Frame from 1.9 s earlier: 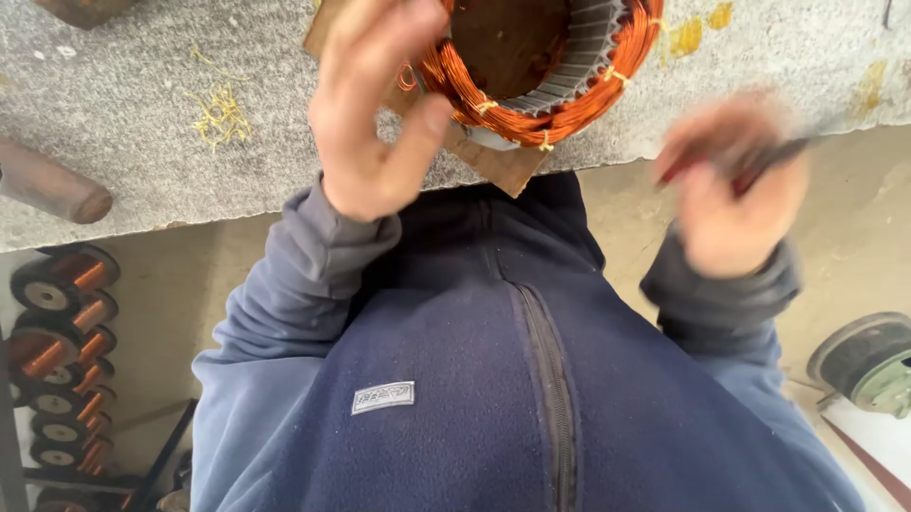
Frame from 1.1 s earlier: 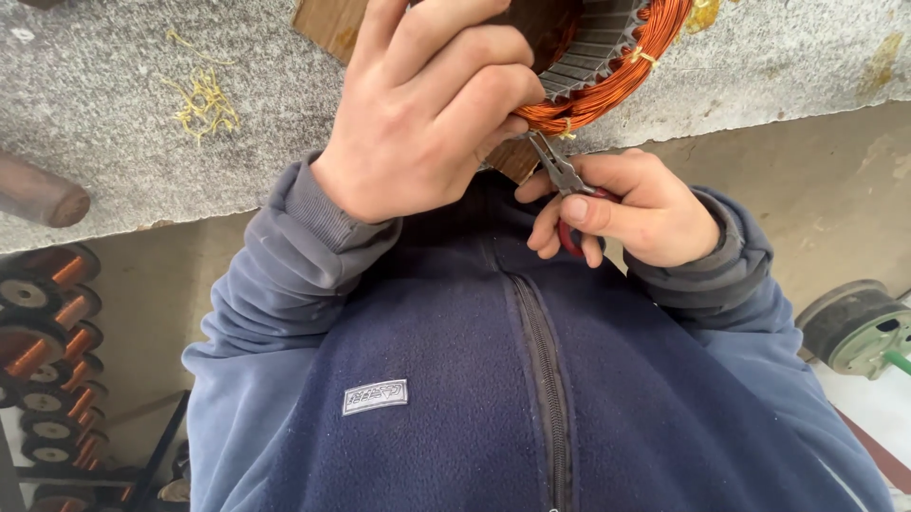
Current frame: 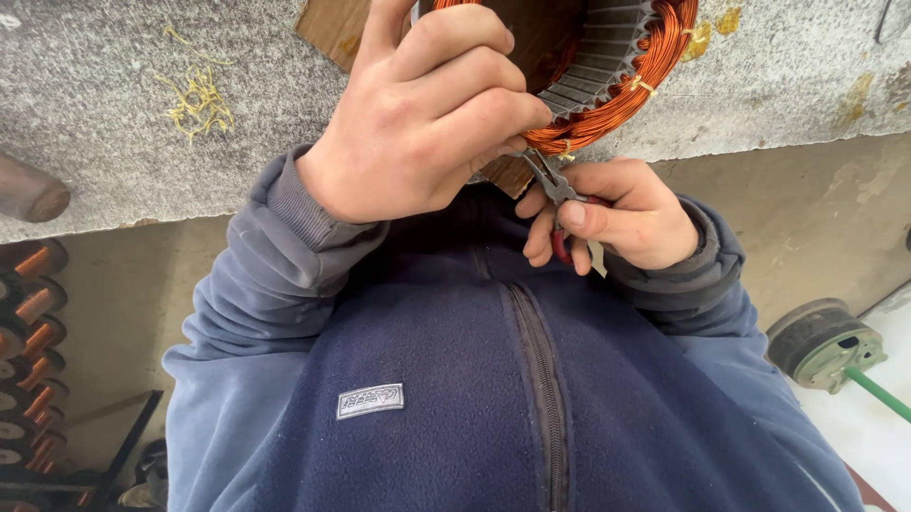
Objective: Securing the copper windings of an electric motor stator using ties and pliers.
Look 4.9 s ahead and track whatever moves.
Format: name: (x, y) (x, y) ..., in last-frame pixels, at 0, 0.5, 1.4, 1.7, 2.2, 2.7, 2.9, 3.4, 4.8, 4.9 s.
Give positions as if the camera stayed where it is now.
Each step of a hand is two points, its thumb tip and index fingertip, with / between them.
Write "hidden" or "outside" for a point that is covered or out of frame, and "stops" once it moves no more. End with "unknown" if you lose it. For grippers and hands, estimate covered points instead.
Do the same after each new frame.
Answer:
copper-wound stator: (558, 50) (549, 48) (539, 57) (541, 64) stops
red-handled needle-nose pliers: (559, 192) (567, 169) (480, 256) (520, 264) (494, 273) (503, 240) (544, 200) (536, 181) (570, 200) (574, 196)
yellow string tie: hidden hidden (521, 170) (521, 170) hidden hidden hidden (518, 166) (134, 108) (124, 109)
left hand: (497, 143)/(517, 112) (481, 142)/(510, 107) (493, 149)/(508, 112) (489, 163)/(491, 155) (500, 165)/(522, 160) (498, 163)/(511, 144) (491, 167)/(511, 149) (502, 171)/(507, 158) (103, 91)/(114, 89) (49, 104)/(38, 39)
right hand: (565, 205)/(528, 212) (542, 195)/(550, 183) (472, 226)/(505, 214) (513, 287)/(514, 257) (492, 296)/(471, 282) (504, 262)/(482, 250) (539, 219)/(516, 203) (539, 199)/(536, 197) (582, 214)/(547, 223) (588, 208)/(552, 218)

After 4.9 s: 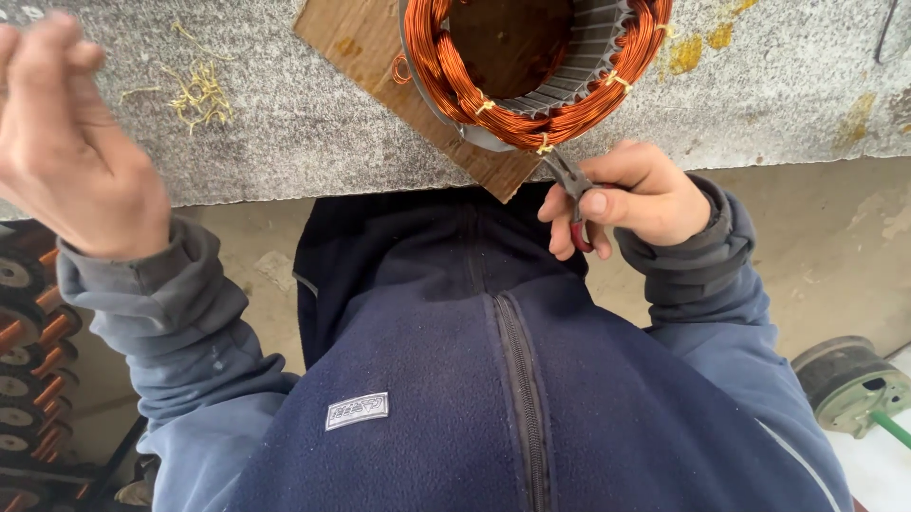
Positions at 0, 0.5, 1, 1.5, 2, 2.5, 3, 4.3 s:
copper-wound stator: (535, 50) (535, 50) (535, 50) (506, 53) (498, 65) (525, 37) (531, 33) (537, 17)
red-handled needle-nose pliers: (575, 185) (575, 184) (567, 166) (542, 169) (531, 168) (453, 304) (470, 287) (465, 229)
yellow string tie: (544, 145) (544, 145) (526, 145) (505, 169) (500, 169) (430, 330) (450, 292) hidden
left hand: (70, 81)/(63, 18) (81, 107)/(42, 32) (418, 149)/(447, 79) (495, 156)/(514, 128) (492, 162)/(512, 126) (502, 115)/(527, 90) (545, 124)/(538, 94) (286, 183)/(290, 171)
right hand: (588, 196)/(553, 209) (593, 193)/(555, 207) (578, 184)/(561, 190) (511, 176)/(537, 135) (524, 163)/(547, 133) (449, 288)/(467, 261) (467, 295)/(474, 272) (477, 247)/(449, 221)

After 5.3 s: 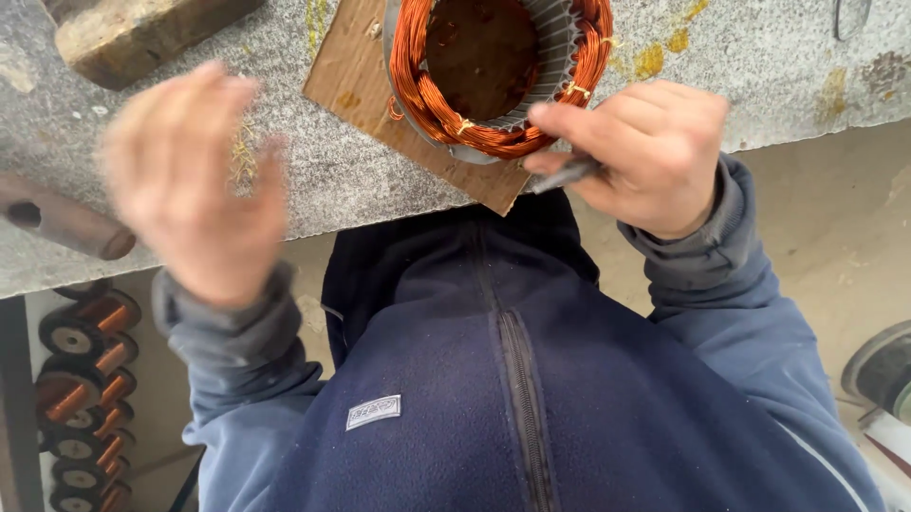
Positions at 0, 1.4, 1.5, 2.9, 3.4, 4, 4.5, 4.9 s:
copper-wound stator: (498, 60) (473, 44) (475, 43) (487, 88) (499, 91) (504, 101) (496, 100) (490, 106)
red-handled needle-nose pliers: (569, 172) (536, 176) (652, 124) (558, 290) (548, 229) (544, 226) (536, 210) (523, 203)
wooden board: (373, 92) (531, 117) (336, 85) stops
yellow string tie: hidden hidden hidden (503, 193) (503, 193) (503, 193) (486, 207) (482, 212)
left hand: (261, 141)/(246, 94) (472, 156)/(463, 113) (466, 169)/(425, 89) (506, 190)/(507, 145) (468, 184)/(492, 154) (476, 181)/(505, 173) (479, 186)/(499, 184) (471, 191)/(488, 189)
right hand: (522, 162)/(541, 114) (516, 168)/(532, 100) (569, 151)/(593, 78) (557, 306)/(539, 302) (558, 248)/(516, 247) (558, 238)/(532, 257) (544, 230)/(529, 237) (519, 191)/(539, 173)

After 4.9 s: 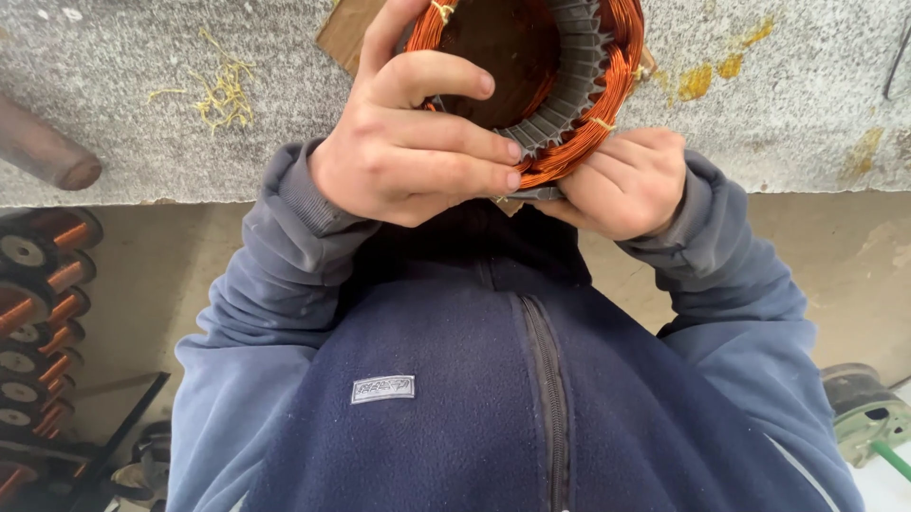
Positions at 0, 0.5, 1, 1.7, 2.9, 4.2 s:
copper-wound stator: (524, 82) (508, 86) (525, 72) (552, 77) (558, 72) (534, 84)
red-handled needle-nose pliers: (538, 193) (533, 192) (499, 306) (531, 255) (575, 185) (554, 175)
yellow string tie: (500, 199) (500, 206) (464, 332) (419, 235) (319, 114) (319, 114)
yellow string tie: hidden hidden hidden (507, 139) (538, 157) (523, 176)
left hand: (491, 174)/(511, 175) (471, 170)/(506, 177) (494, 157)/(512, 152) (403, 209)/(420, 212) (507, 149)/(539, 127) (522, 158)/(530, 121)
right hand: (536, 180)/(561, 164) (550, 176)/(572, 161) (485, 272)/(511, 238) (543, 282)/(518, 252) (592, 200)/(559, 186) (538, 180)/(572, 149)

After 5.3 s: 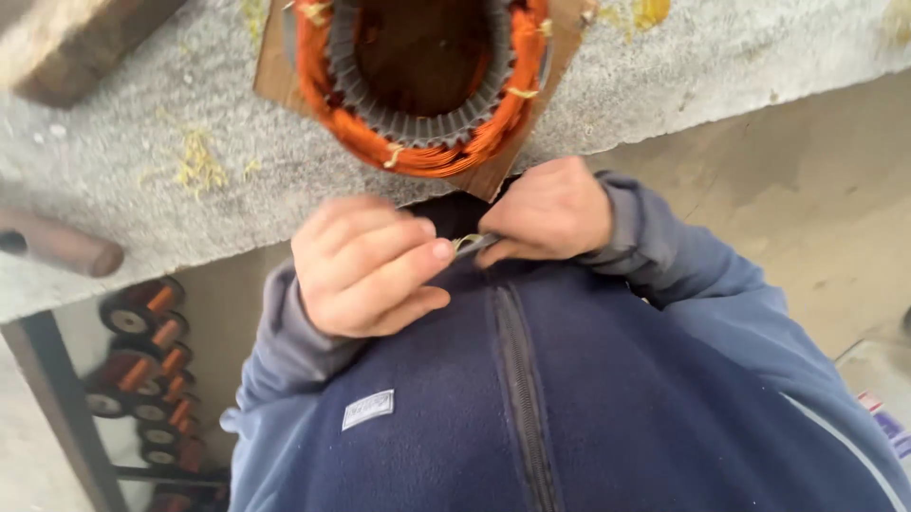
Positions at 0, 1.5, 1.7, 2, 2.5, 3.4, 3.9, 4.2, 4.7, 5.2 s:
copper-wound stator: (420, 64) (420, 64) (492, 76) (474, 90) (421, 88) (415, 97) (397, 99) (426, 88) (467, 90) (464, 104)
red-handled needle-nose pliers: (481, 240) (660, 92) (691, 39) (664, 51) outside (568, 173) (515, 260) (535, 203) (546, 179) (566, 161)
pile of yellow string scraps: (199, 164) (199, 164) (243, 191) (220, 186) (186, 179) stops
left hand: (446, 294)/(438, 253) (245, 168)/(182, 137) (284, 173)/(217, 118) (212, 193)/(175, 140) (351, 179)/(296, 60) (283, 116)/(308, 9) (459, 180)/(455, 138) (465, 169)/(461, 136) (467, 146)/(469, 119) (449, 145)/(459, 127)
right hand: (485, 260)/(493, 223) (634, 122)/(618, 102) (668, 82)/(655, 53) (655, 90)/(639, 62) (578, 15)/outside (559, 183)/(551, 173) (514, 283)/(485, 268) (540, 223)/(515, 209) (565, 199)/(530, 190) (586, 179)/(545, 165)

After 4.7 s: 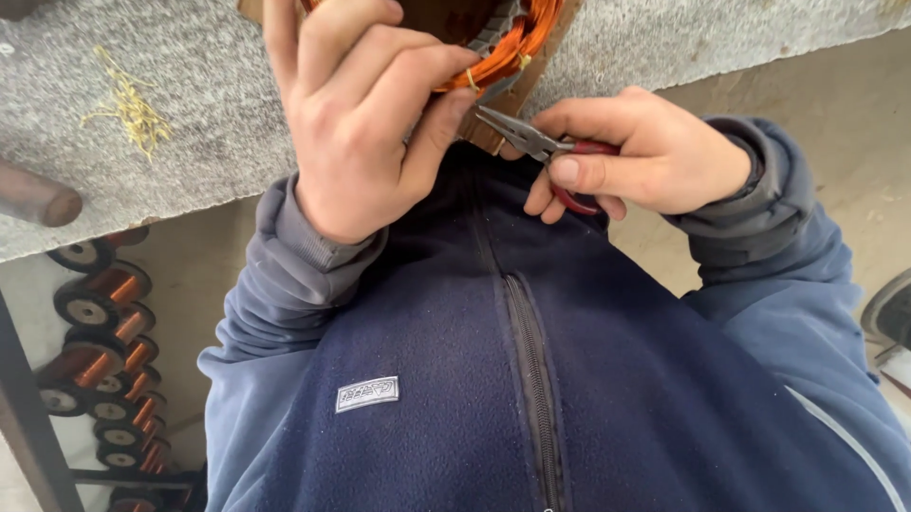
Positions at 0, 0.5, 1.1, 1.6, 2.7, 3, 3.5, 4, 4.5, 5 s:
copper-wound stator: (448, 21) (443, 44) (416, 24) (413, 27) (422, 31) (417, 27) (372, 40) (358, 57) (365, 39) (339, 58)
red-handled needle-nose pliers: (538, 144) (561, 124) (571, 127) (576, 130) (593, 123) (602, 114) (541, 101) (538, 119) (522, 248) (547, 198)
yellow string tie: (471, 80) (471, 80) hidden hidden hidden hidden hidden (465, 167) (450, 295) (477, 231)
left hand: (450, 99)/(452, 65) (429, 96)/(440, 75) (456, 121)/(498, 92) (466, 128)/(497, 111) (454, 125)/(487, 112) (424, 137)/(473, 109) (411, 135)/(446, 116) (423, 154)/(457, 135) (409, 136)/(431, 124) (451, 208)/(437, 164)
right hand: (559, 167)/(520, 156) (582, 145)/(537, 129) (603, 135)/(550, 122) (616, 139)/(561, 139) (624, 119)/(594, 113) (647, 116)/(597, 119) (531, 119)/(540, 64) (547, 102)/(540, 75) (538, 178)/(525, 173) (569, 217)/(558, 178)

